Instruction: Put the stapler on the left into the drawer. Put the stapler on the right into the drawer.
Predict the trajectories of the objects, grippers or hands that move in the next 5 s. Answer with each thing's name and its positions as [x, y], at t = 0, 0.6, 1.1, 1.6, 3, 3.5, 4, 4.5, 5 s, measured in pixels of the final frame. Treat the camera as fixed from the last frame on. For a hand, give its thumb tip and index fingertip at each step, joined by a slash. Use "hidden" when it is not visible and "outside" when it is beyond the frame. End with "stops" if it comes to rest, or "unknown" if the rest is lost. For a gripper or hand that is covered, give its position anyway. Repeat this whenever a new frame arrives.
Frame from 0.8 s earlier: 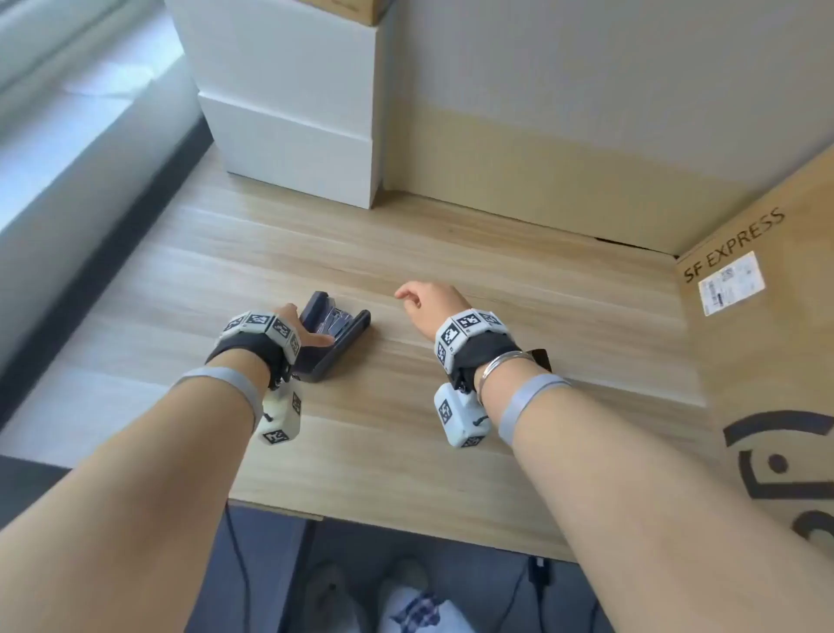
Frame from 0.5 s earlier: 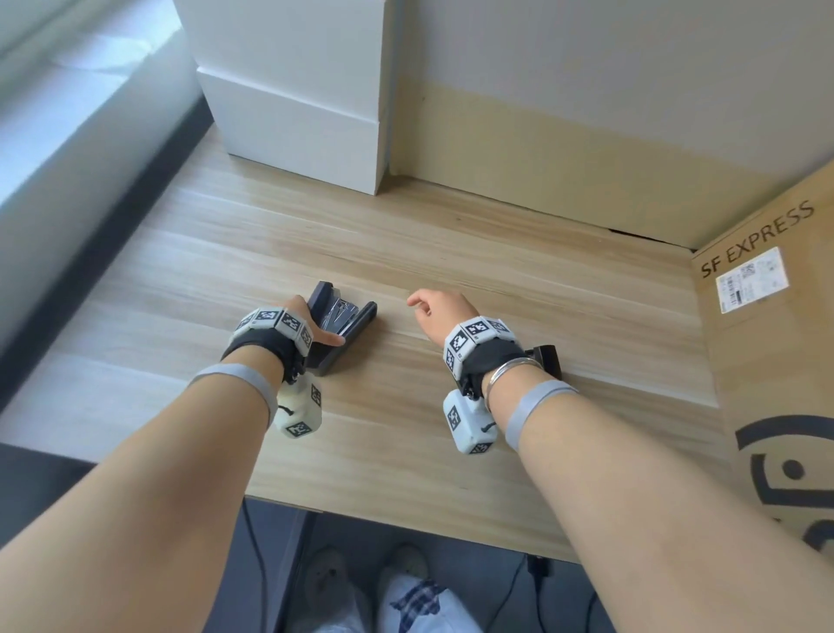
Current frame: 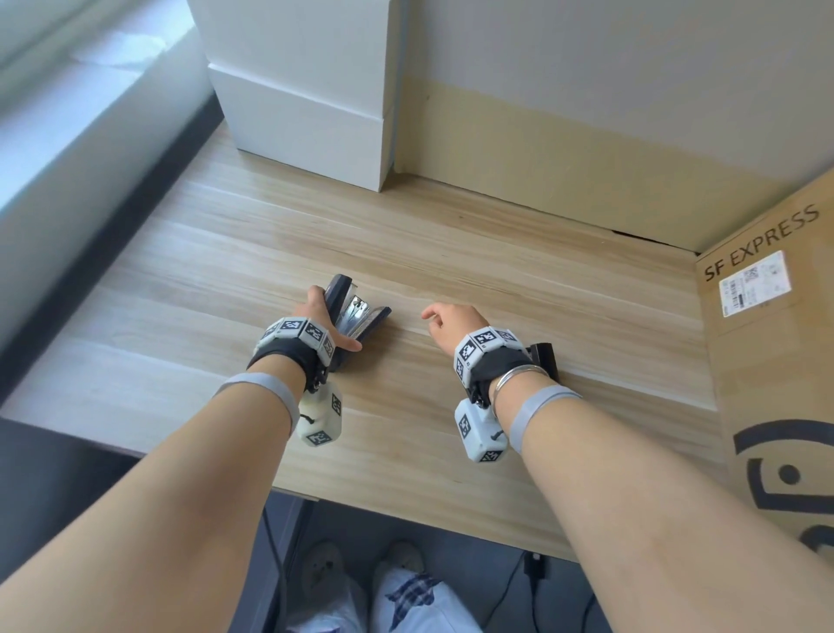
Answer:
large dark grey stapler: [352, 320] [358, 336] [209, 386] [55, 534] [155, 525] stops
left hand: [361, 350]/[322, 307] [358, 372]/[339, 318] [209, 430]/[179, 355] [63, 589]/[18, 521] [153, 558]/[131, 540] [129, 514]/[129, 496] [270, 404]/[269, 388] [411, 367]/[410, 355] [393, 364]/[392, 355]
right hand: [436, 319]/[421, 315] [434, 344]/[416, 342] [321, 381]/[305, 383] [166, 468]/[165, 474] [170, 441]/[169, 437] [180, 436]/[177, 432] [400, 378]/[391, 373] [543, 383]/[553, 353] [531, 397]/[554, 371]

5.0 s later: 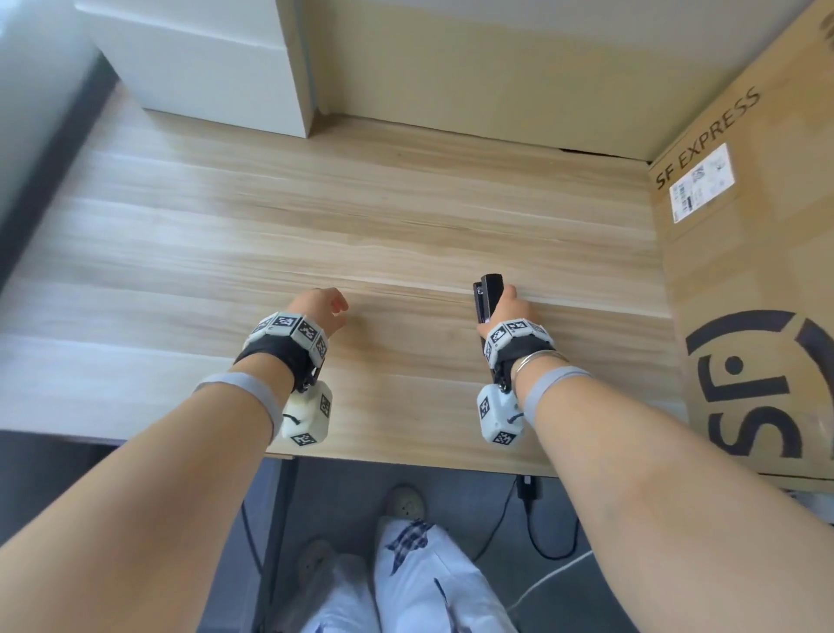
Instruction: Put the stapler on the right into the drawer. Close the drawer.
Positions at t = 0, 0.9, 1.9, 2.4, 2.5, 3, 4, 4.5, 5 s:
small black stapler: [489, 301] [207, 397] [194, 518] [209, 520] [208, 520] [185, 536] [79, 554] stops
grey drawer with wooden front: [245, 548] [245, 548] [245, 548] [245, 548] [245, 548] [245, 548] [245, 548] [222, 497] [238, 467]
left hand: [341, 314]/[341, 307] [134, 430]/[140, 417] [116, 547]/[125, 535] [112, 546]/[128, 536] [113, 545]/[128, 535] [97, 580]/[113, 566] outside outside [139, 590]/[123, 580]
right hand: [484, 328]/[506, 300] [201, 418]/[225, 389] [180, 534]/[221, 510] [187, 539]/[239, 510] [184, 540]/[237, 509] [190, 523]/[222, 501] [149, 407]/[164, 412] [156, 388]/[165, 403] [176, 368]/[188, 378]

